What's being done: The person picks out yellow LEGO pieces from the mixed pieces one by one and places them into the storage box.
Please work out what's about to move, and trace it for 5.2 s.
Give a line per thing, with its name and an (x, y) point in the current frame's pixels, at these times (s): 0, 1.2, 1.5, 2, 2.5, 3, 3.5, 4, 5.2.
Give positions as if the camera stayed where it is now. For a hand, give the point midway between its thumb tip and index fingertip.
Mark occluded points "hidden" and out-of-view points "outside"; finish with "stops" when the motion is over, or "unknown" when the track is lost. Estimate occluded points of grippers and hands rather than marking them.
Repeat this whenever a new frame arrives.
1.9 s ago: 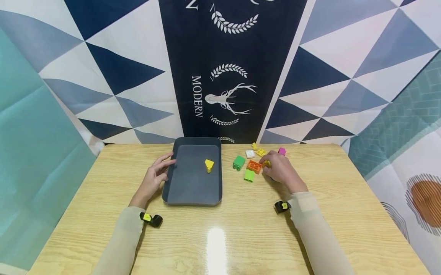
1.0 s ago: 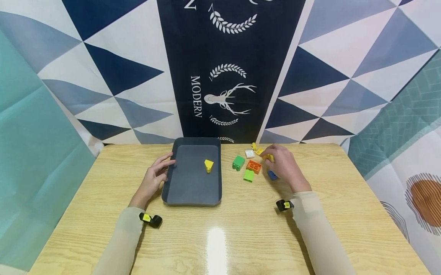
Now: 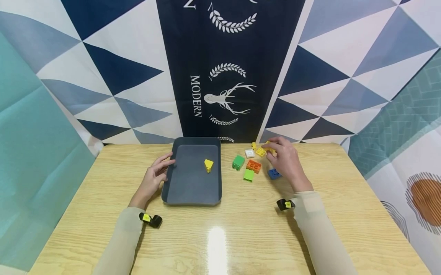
chunky yellow LEGO brick: (271, 150) (270, 140) (271, 140) (269, 142) (261, 142) (252, 142) (244, 143) (237, 145) (219, 149)
right hand: (273, 149) (273, 143) (274, 142) (271, 143) (265, 143) (254, 143) (245, 144) (238, 146) (221, 150)

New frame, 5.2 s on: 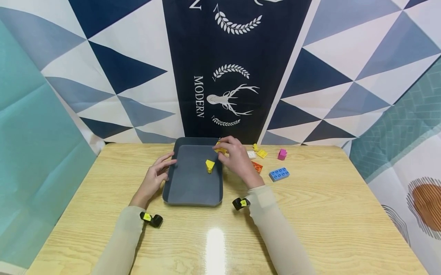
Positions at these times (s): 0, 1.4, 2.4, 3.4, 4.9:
chunky yellow LEGO brick: (221, 150) (203, 155) (202, 169) (202, 180) (202, 179)
right hand: (223, 151) (205, 157) (204, 173) (206, 186) (201, 182)

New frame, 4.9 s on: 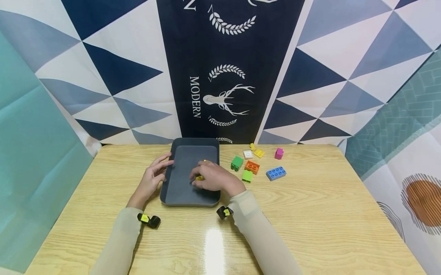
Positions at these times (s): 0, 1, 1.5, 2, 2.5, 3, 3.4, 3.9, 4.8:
right hand: (198, 182) (193, 169) (191, 163) (194, 162) (195, 161) unknown

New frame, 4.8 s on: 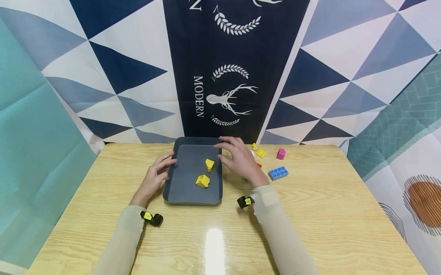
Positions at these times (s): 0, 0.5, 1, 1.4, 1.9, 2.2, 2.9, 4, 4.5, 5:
right hand: (223, 152) (230, 149) (235, 150) (239, 149) (247, 148) (251, 148) (251, 145) (263, 149) (263, 152) (262, 155)

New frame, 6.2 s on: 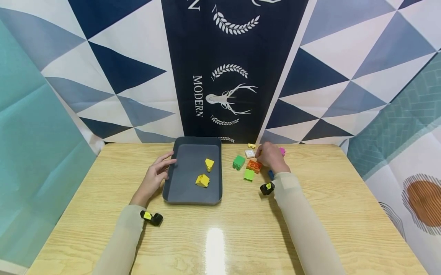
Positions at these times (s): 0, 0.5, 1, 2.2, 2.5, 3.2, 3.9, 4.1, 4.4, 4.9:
small flat yellow LEGO piece: hidden hidden hidden (260, 150) (260, 148) (258, 145) (259, 140) stops
right hand: (265, 160) (265, 160) (265, 159) (264, 157) (264, 154) (260, 148) (260, 140) stops

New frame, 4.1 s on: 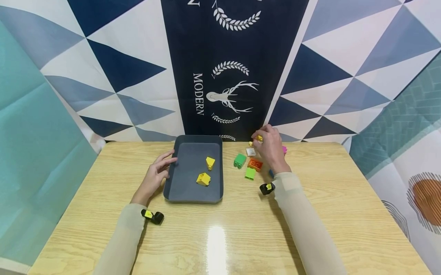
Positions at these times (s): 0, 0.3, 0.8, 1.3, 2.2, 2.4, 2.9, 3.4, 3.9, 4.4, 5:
small flat yellow LEGO piece: (260, 137) (260, 134) (259, 135) (256, 138) (248, 141) (245, 142) (240, 144) (233, 148) (228, 150) (223, 153) (218, 159)
right hand: (261, 139) (261, 136) (260, 136) (257, 138) (249, 142) (246, 144) (241, 145) (235, 149) (229, 152) (224, 155) (219, 161)

